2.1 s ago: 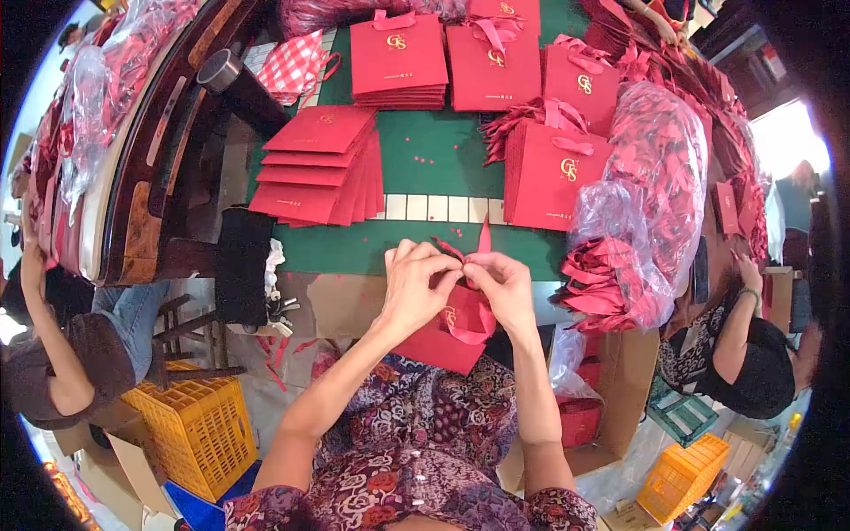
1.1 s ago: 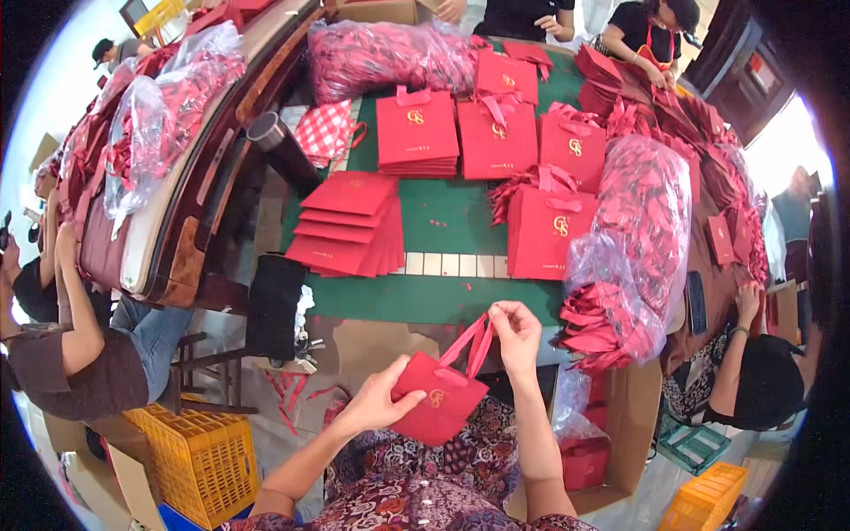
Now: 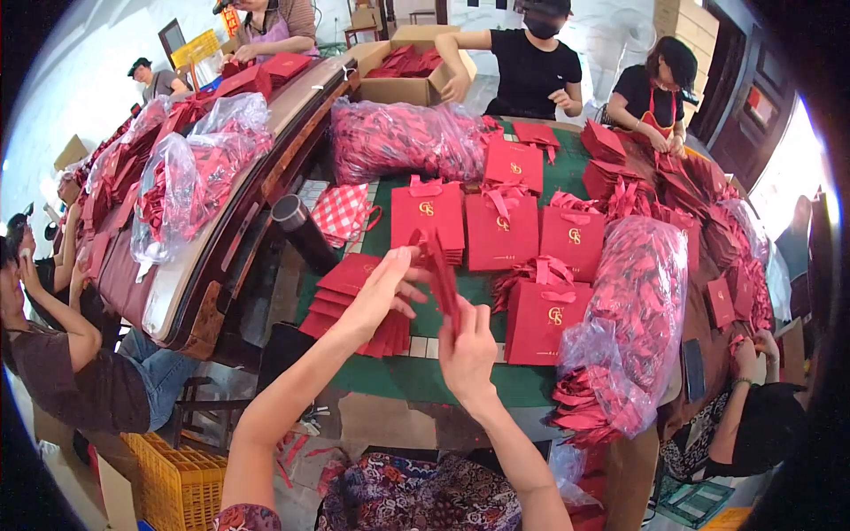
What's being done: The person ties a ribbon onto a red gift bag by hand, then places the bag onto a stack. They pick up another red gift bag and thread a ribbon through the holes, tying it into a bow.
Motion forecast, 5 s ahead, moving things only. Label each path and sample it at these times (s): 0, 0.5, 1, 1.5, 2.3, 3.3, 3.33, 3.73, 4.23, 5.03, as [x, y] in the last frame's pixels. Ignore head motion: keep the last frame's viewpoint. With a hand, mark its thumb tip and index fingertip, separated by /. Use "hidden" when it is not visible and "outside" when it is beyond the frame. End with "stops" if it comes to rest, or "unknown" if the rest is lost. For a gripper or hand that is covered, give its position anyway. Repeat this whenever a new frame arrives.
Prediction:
red gift bag with gold logo: [444, 279] [441, 291] [423, 211] stops
red gift bag with gold logo: [356, 275] [356, 275] [356, 275] [356, 275] [369, 296] [441, 406] [441, 406] [441, 409] [441, 409] [446, 420]
red satin ribbon: [422, 247] [436, 243] [420, 178] [419, 185] stops
red satin ribbon: hidden hidden hidden hidden hidden [458, 421] [457, 422] [432, 423] [452, 434] [449, 444]
left hand: [408, 253]/[417, 256] [397, 288]/[387, 266] [388, 209]/[380, 192] [382, 219]/[370, 203] [345, 324]/[361, 311] [433, 408]/[450, 414] [435, 411]/[451, 414] [444, 415]/[449, 404] [422, 416]/[417, 397] [450, 400]/[451, 388]
right hand: [448, 322]/[458, 296] [434, 350]/[434, 336] [448, 410]/[448, 403] [447, 410]/[447, 404] [539, 422]/[542, 415] [431, 446]/[429, 438] [429, 449]/[427, 440] [457, 435]/[460, 428] [487, 412]/[486, 402] [472, 400]/[475, 397]

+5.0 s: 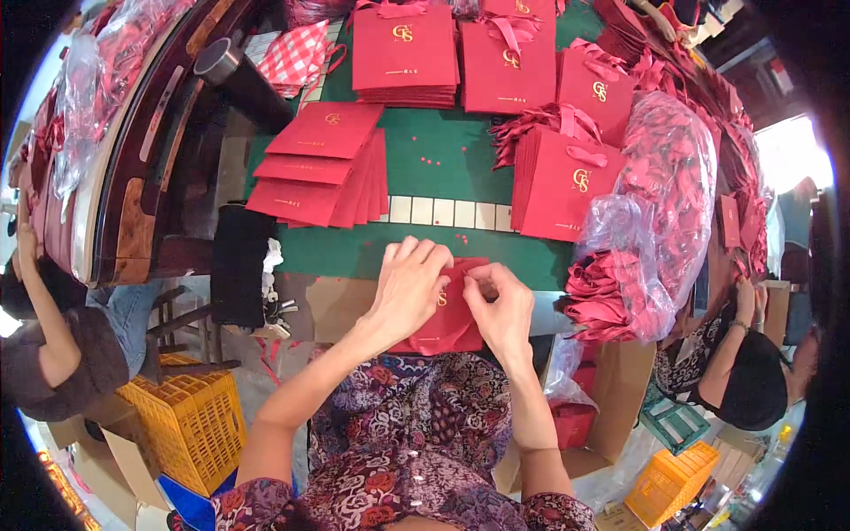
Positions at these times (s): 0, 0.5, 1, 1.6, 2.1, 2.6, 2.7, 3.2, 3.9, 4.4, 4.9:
red gift bag with gold logo: [442, 308] [433, 317] [417, 328] [417, 325] [419, 321] [412, 322] [413, 321] [420, 334] [427, 333] stops
red satin ribbon: [445, 337] [439, 341] [441, 344] [437, 331] [425, 359] [433, 341] [433, 341] [430, 344] [431, 333] [429, 353] [431, 349]
left hand: [444, 281]/[446, 265] [434, 284]/[444, 273] [427, 310]/[452, 308] [402, 282]/[426, 262] [400, 307]/[390, 291] [390, 300]/[387, 269] [393, 302]/[391, 274] [397, 303]/[399, 297] [400, 304]/[403, 299] stops
right hand: [472, 280]/[475, 276] [458, 281]/[467, 276] [459, 298]/[460, 297] [460, 274]/[461, 261] [412, 305]/[413, 294] [416, 300]/[416, 290] [415, 300]/[417, 289] [415, 305]/[427, 303] [417, 306]/[428, 295] [419, 302]/[425, 299] [420, 289]/[430, 290]

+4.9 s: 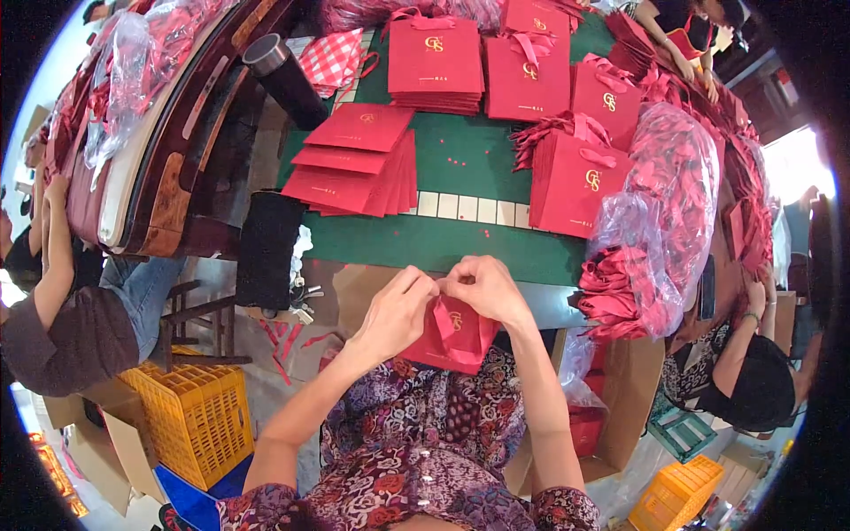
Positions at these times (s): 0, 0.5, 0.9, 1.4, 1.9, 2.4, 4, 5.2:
red gift bag with gold logo: [450, 328] [448, 334] [453, 336] [449, 333] [448, 323] [447, 344] [431, 310] [433, 313]
red satin ribbon: [452, 339] [463, 339] [468, 341] [462, 344] [474, 324] [491, 285] [449, 235] [446, 233]
red satin ribbon: hidden hidden hidden hidden hidden hidden [454, 275] [456, 301]
left hand: [425, 298]/[431, 292] [437, 282]/[430, 274] [457, 276]/[449, 267] [455, 285]/[455, 286] [451, 305]/[451, 285] [422, 360]/[418, 321] [437, 279]/[436, 273] [438, 285]/[432, 263]
right hand: [443, 280]/[451, 283] [495, 260]/[510, 268] [483, 277]/[493, 275] [463, 285]/[463, 279] [490, 276]/[486, 276] [519, 246]/[516, 249] [461, 310]/[465, 304] [491, 256]/[495, 253]

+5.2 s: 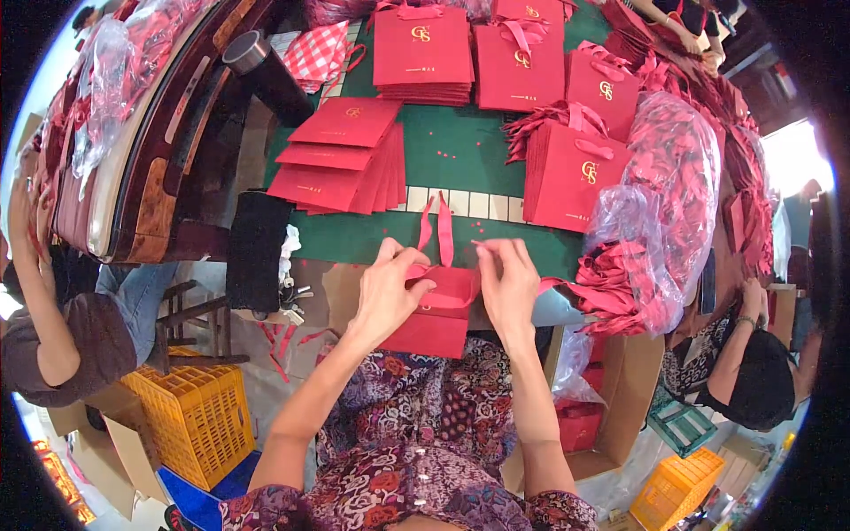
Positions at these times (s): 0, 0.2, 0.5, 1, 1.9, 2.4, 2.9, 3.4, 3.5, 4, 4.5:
red gift bag with gold logo: [425, 311] [428, 312] [433, 308] [436, 313] [412, 298] [433, 309] [441, 321] [441, 321] [437, 321] [436, 325] [444, 323]
red satin ribbon: [437, 228] [441, 230] [443, 231] [443, 238] [467, 249] [462, 246] [446, 242] stops
red satin ribbon: [449, 299] [445, 307] [432, 282] [439, 287] [456, 313] [460, 294] [461, 270] [453, 323] [450, 329] [435, 328] [439, 311]
left hand: [430, 283]/[424, 260] [432, 283]/[425, 266] [435, 284]/[435, 266] [440, 291]/[449, 274] [451, 311]/[462, 305] [454, 297]/[462, 282] [437, 286]/[438, 277] [418, 307]/[414, 286] [407, 299]/[403, 271] [413, 302]/[416, 289] [423, 302]/[421, 292]
right hand: [484, 251]/[489, 249] [468, 284]/[474, 278] [456, 291]/[467, 298] [458, 289]/[469, 295] [470, 297]/[466, 295] [494, 255]/[501, 259] [463, 287]/[463, 282] [462, 305]/[462, 299] [444, 309]/[445, 301] [429, 301]/[442, 301] [436, 306]/[449, 288]

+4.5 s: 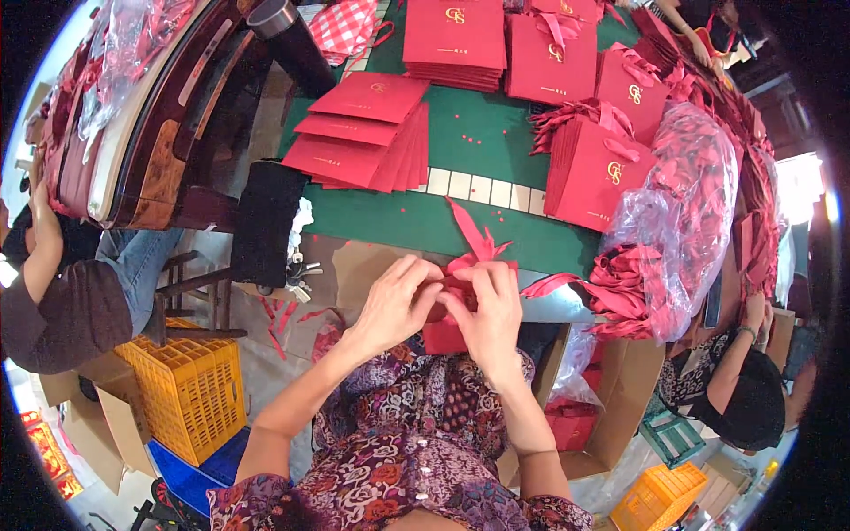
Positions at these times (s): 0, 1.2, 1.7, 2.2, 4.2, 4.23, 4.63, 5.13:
red gift bag with gold logo: [454, 311] [456, 319] [455, 318] [466, 312] [476, 165] [479, 167] [493, 162] [496, 163]
red satin ribbon: [466, 228] [456, 241] [465, 238] [487, 233] [473, 82] [474, 86] [489, 103] [493, 103]
red satin ribbon: [452, 299] [459, 317] [459, 319] [472, 311] [490, 117] [491, 121] [501, 124] [503, 125]
left hand: [436, 288]/[434, 278] [447, 279]/[439, 273] [457, 263]/[447, 254] [460, 261]/[452, 253] [463, 176]/[436, 121] [465, 177]/[438, 124] [469, 172]/[448, 124] [400, 164]/[383, 118]
right hand: [448, 293]/[464, 276] [468, 247]/[466, 244] [477, 255]/[489, 252] [496, 254]/[498, 250] [532, 304]/[534, 296] [533, 305]/[535, 297] [525, 301]/[530, 288] [517, 300]/[523, 291]

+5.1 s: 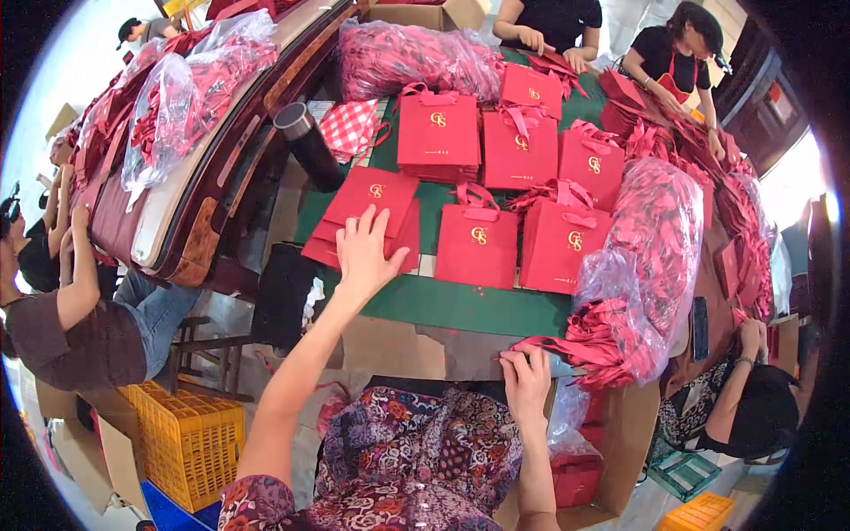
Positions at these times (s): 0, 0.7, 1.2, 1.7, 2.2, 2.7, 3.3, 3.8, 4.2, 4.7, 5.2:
red gift bag with gold logo: [371, 200] [424, 323] [444, 350] [439, 371] [445, 373] [444, 380] [424, 366] [425, 366] [434, 366] [414, 354] [414, 354]
red satin ribbon: [537, 344] [533, 351] [533, 348] [526, 348] [523, 347] [527, 348] [531, 354] [459, 347] [465, 334] [459, 353] [444, 366]
left hand: [398, 249]/[384, 210] [413, 372]/[435, 356] [449, 347]/[457, 310] [450, 358]/[448, 336] [450, 360]/[457, 347] [444, 369]/[451, 357] [453, 368]/[455, 363] [438, 344]/[434, 332] [445, 330]/[445, 324] [444, 388]/[444, 377] [418, 374]/[427, 364]
right hand: [504, 362]/[508, 354] [498, 367]/[503, 360] [492, 369]/[488, 355] [463, 364]/[470, 359] [469, 357]/[473, 356] [457, 366]/[468, 353] [458, 356]/[457, 353] [477, 357]/[482, 349] [474, 347]/[476, 356] [477, 331]/[479, 343] [464, 353]/[477, 336]

